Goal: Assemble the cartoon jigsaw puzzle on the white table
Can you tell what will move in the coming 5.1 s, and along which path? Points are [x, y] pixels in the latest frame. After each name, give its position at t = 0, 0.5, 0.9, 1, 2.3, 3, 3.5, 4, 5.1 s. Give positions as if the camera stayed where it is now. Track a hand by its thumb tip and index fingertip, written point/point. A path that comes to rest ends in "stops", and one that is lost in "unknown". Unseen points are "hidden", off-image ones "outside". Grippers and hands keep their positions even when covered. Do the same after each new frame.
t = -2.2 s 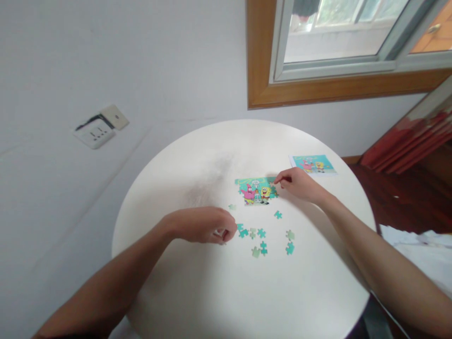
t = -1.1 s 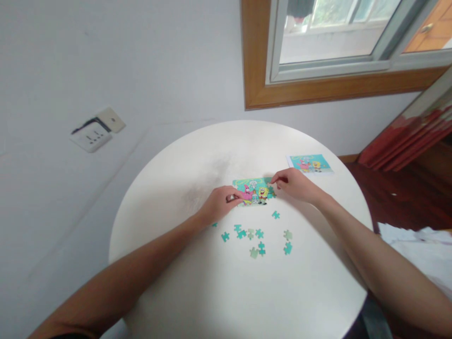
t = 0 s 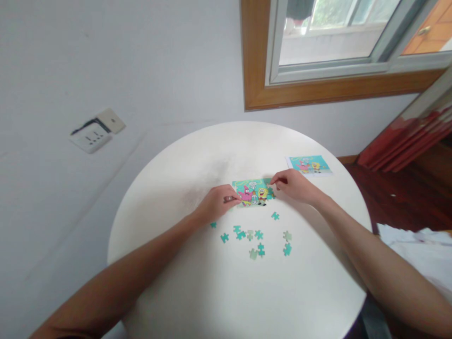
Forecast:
light green puzzle piece: [287, 236] [287, 236] [287, 236] [287, 236] [287, 236] [287, 236] [287, 236] [286, 234] [268, 196]
left hand: [239, 201]/[242, 202] [228, 199]/[241, 207] [232, 201]/[246, 204] [241, 212]/[252, 213] [259, 249]/[259, 245] [246, 213]/[252, 214] [243, 204]/[250, 206] [241, 202]/[249, 203] [237, 197]/[246, 199]
right hand: [279, 185]/[270, 187] [279, 185]/[270, 187] [279, 184]/[270, 186] [279, 184]/[270, 185] [279, 184]/[270, 186] [279, 183]/[271, 186] [293, 232]/[289, 241] [295, 235]/[290, 237] [270, 200]/[272, 203]

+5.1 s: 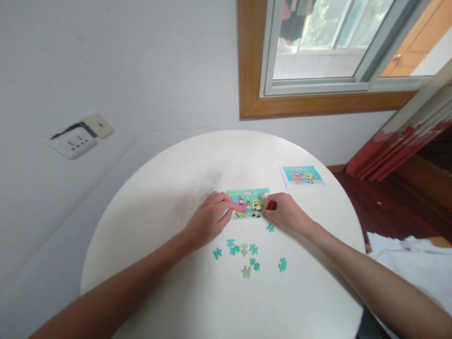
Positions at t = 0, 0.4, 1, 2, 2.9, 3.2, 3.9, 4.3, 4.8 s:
light green puzzle piece: [263, 206] [263, 207] [264, 204] [265, 202] [270, 187] stops
left hand: [231, 209]/[241, 210] [230, 208]/[238, 210] [230, 207]/[238, 210] [226, 204]/[232, 197] [230, 201]/[234, 195] [229, 204]/[233, 200] [236, 245]/[237, 248] [239, 234]/[241, 238] [227, 213]/[229, 216]
right hand: [265, 211]/[267, 214] [274, 212]/[263, 218] [270, 209]/[261, 212] [271, 206]/[264, 203] [276, 193]/[271, 192] stops

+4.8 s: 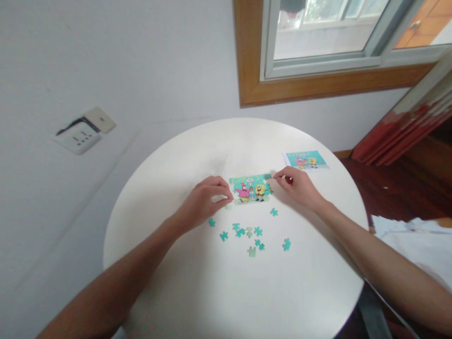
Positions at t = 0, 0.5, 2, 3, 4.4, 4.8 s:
light green puzzle piece: [273, 173] [272, 173] [273, 173] [269, 181] [235, 192] [236, 193]
teal puzzle piece: [224, 235] [224, 235] [223, 236] [241, 203] [271, 191] [272, 195]
left hand: [231, 198]/[233, 202] [227, 197]/[229, 200] [224, 231]/[228, 229] [241, 202]/[241, 204] [232, 190]/[236, 190] [234, 191]/[237, 192]
right hand: [279, 179]/[274, 181] [280, 179]/[274, 180] [279, 180]/[274, 181] [274, 182]/[270, 183] [274, 193]/[274, 194] [278, 198]/[272, 196]

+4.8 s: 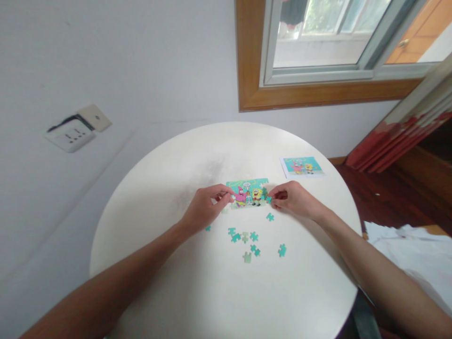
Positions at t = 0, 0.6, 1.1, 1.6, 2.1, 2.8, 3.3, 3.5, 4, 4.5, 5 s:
teal puzzle piece: [268, 200] [262, 187] [251, 178] [255, 184] [257, 185] [257, 186] [258, 184] stops
pale green puzzle piece: [224, 211] [224, 211] [222, 222] [224, 225] [224, 225] [223, 225] [223, 227] [223, 228] [222, 230] [221, 230] [217, 233]
left hand: [231, 195]/[234, 196] [227, 199]/[229, 199] [224, 225]/[224, 226] [225, 192]/[227, 192] [222, 219]/[224, 216] [221, 225]/[224, 229] [218, 226]/[222, 230] [219, 228]/[223, 231] [221, 232]/[223, 232] [216, 229]/[220, 231] [215, 233]/[217, 237]
right hand: [274, 203]/[269, 201] [264, 190]/[264, 189] [252, 179]/[250, 177] [255, 186]/[258, 185] [260, 184]/[260, 185] [260, 184]/[260, 187] [262, 183]/[261, 185] [262, 183]/[261, 185] stops

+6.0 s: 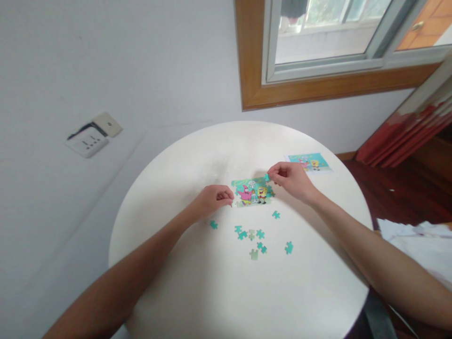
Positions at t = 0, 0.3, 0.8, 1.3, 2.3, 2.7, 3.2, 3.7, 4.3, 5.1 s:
long teal puzzle piece: [261, 248] [261, 248] [261, 248] [261, 248] [261, 248] [261, 248] [261, 248] [261, 246] [259, 229] [253, 201]
teal puzzle piece: [266, 178] [267, 178] [266, 177] [267, 178] [266, 180] [246, 213] [239, 250] stops
left hand: [233, 202]/[232, 202] [233, 202]/[234, 203] [234, 207]/[236, 202] [233, 207]/[235, 202] [232, 200]/[234, 202] [232, 195]/[233, 197] [232, 196]/[234, 198] [233, 196]/[234, 198] [234, 196]/[234, 198] [248, 207]/[251, 201]
right hand: [270, 176]/[269, 177] [270, 176]/[269, 177] [270, 176]/[269, 177] [270, 176]/[269, 177] [269, 178]/[269, 179] [249, 211]/[249, 214] [246, 239]/[244, 246] [265, 245]/[261, 252] [262, 228]/[261, 231] [252, 202]/[255, 198]

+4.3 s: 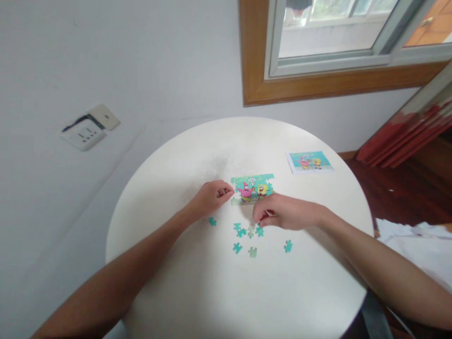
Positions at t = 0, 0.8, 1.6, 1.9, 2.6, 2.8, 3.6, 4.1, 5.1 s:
long teal puzzle piece: [258, 227] [252, 199] [237, 192] stops
left hand: [233, 193]/[234, 195] [247, 204]/[250, 198] [234, 194]/[236, 190] [234, 196]/[237, 192] [233, 195]/[246, 197] [231, 195]/[246, 197] [226, 195]/[242, 199] [231, 194]/[243, 196] [235, 248]/[237, 254]
right hand: [261, 226]/[260, 229] [252, 199]/[255, 196] [257, 187]/[255, 185] [259, 186]/[256, 185] [259, 185]/[258, 188] stops

